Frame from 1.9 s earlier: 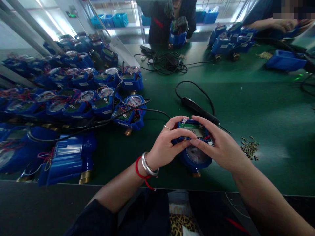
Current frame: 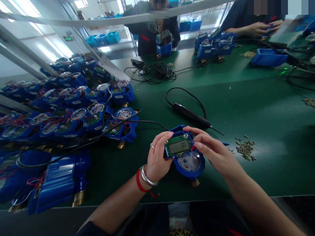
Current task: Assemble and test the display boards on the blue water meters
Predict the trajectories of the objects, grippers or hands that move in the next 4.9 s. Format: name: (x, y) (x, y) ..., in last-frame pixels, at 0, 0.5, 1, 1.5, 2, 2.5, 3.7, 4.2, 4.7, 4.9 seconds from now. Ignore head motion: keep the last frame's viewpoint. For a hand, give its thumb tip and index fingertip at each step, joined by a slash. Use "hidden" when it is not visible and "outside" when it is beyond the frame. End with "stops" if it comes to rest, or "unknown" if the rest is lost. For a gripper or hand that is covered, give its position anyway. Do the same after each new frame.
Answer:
green LCD display board in blue frame: (178, 146) (178, 145) (176, 144) (176, 145) (178, 141) (175, 135) (174, 141) (173, 142) (170, 144) (170, 143)
left hand: (173, 148)/(173, 136) (171, 147)/(172, 136) (170, 147)/(171, 134) (174, 146)/(171, 135) (177, 147)/(168, 132) (186, 142)/(157, 119) (176, 142)/(165, 130) (178, 142)/(165, 131) stops
right hand: (195, 144)/(195, 150) (195, 142)/(197, 151) (203, 153)/(194, 140) (187, 151)/(185, 137) (185, 141)/(179, 136) (183, 137)/(177, 131) (199, 151)/(188, 138) (190, 144)/(185, 144) (196, 149)/(190, 139) (201, 156)/(196, 143)

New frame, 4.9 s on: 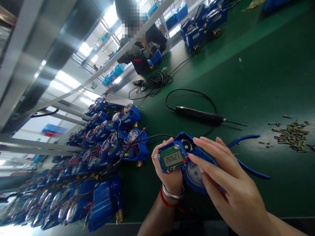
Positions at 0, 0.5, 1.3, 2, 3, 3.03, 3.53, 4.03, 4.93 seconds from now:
right hand: (204, 169)/(188, 158) (203, 165)/(189, 158) (204, 162)/(188, 156) (186, 156)/(186, 148) (187, 152)/(179, 157) (186, 153)/(179, 159) (187, 162)/(175, 159) (196, 165)/(190, 160) (199, 165)/(196, 161)

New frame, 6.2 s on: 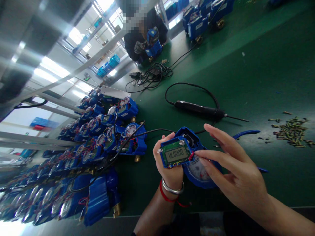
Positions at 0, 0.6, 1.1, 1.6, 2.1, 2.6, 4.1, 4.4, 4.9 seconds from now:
green LCD display board in blue frame: (175, 153) (175, 153) (176, 153) (176, 153) (177, 154) (176, 153) (183, 140) (185, 141) (182, 146)
right hand: (204, 159)/(198, 155) (201, 159)/(196, 155) (202, 159)/(196, 155) (201, 158)/(195, 155) (202, 158)/(195, 157) (201, 158)/(192, 152) (190, 142)/(189, 136) (189, 151)/(187, 128) (176, 163)/(168, 137)

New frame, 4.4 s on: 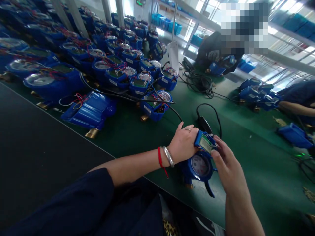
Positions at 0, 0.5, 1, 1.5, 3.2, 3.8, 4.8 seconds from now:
green LCD display board in blue frame: (206, 143) (204, 144) (204, 142) (205, 141) (214, 144) (212, 141) (208, 140)
left hand: (201, 145)/(200, 134) (195, 147)/(199, 136) (202, 155)/(202, 132) (195, 148)/(198, 139) (199, 144)/(207, 145) (197, 137)/(195, 136) (195, 138)/(192, 140)
right hand: (209, 150)/(212, 138) (192, 148)/(200, 131) (197, 148)/(203, 130) (199, 148)/(206, 130) (199, 150)/(220, 132) (201, 146)/(219, 130) (200, 144)/(214, 128)

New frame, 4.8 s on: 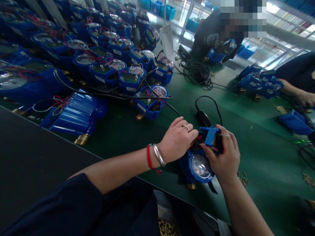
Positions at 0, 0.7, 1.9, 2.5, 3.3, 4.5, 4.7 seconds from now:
green LCD display board in blue frame: (210, 138) (210, 138) (206, 141) (201, 141) (196, 139) stops
left hand: (196, 137)/(193, 139) (198, 142)/(196, 140) (198, 155)/(194, 146) (196, 155)/(196, 145) (192, 152)/(192, 145) (195, 147)/(200, 146) (195, 148)/(199, 146)
right hand: (201, 143)/(217, 125) (200, 142)/(217, 125) (197, 146)/(209, 126) (196, 147)/(200, 127) (191, 147)/(191, 129) stops

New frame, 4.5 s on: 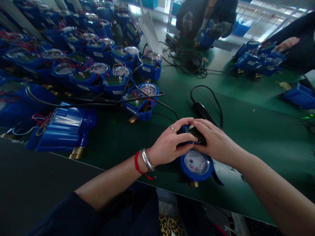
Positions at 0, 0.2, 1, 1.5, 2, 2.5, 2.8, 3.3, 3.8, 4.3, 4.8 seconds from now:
green LCD display board in blue frame: (195, 134) (195, 135) (198, 134) (198, 134) (197, 134) (200, 137) (200, 137) (201, 138) (198, 138) stops
left hand: (192, 145)/(197, 143) (192, 145)/(197, 143) (191, 145)/(202, 142) (192, 145)/(202, 142) (191, 145)/(200, 142) (198, 148)/(203, 138) (197, 144)/(208, 135) (199, 145)/(211, 135) (195, 143)/(206, 136) (193, 143)/(207, 134) (194, 144)/(206, 138)
right hand: (190, 142)/(187, 125) (191, 143)/(188, 124) (197, 152)/(196, 120) (207, 142)/(205, 143) (203, 141)/(202, 143) (202, 143)/(202, 122) (201, 143)/(201, 124) (205, 144)/(203, 123) (217, 147)/(210, 138) (213, 141)/(207, 136) (213, 139)/(207, 139)

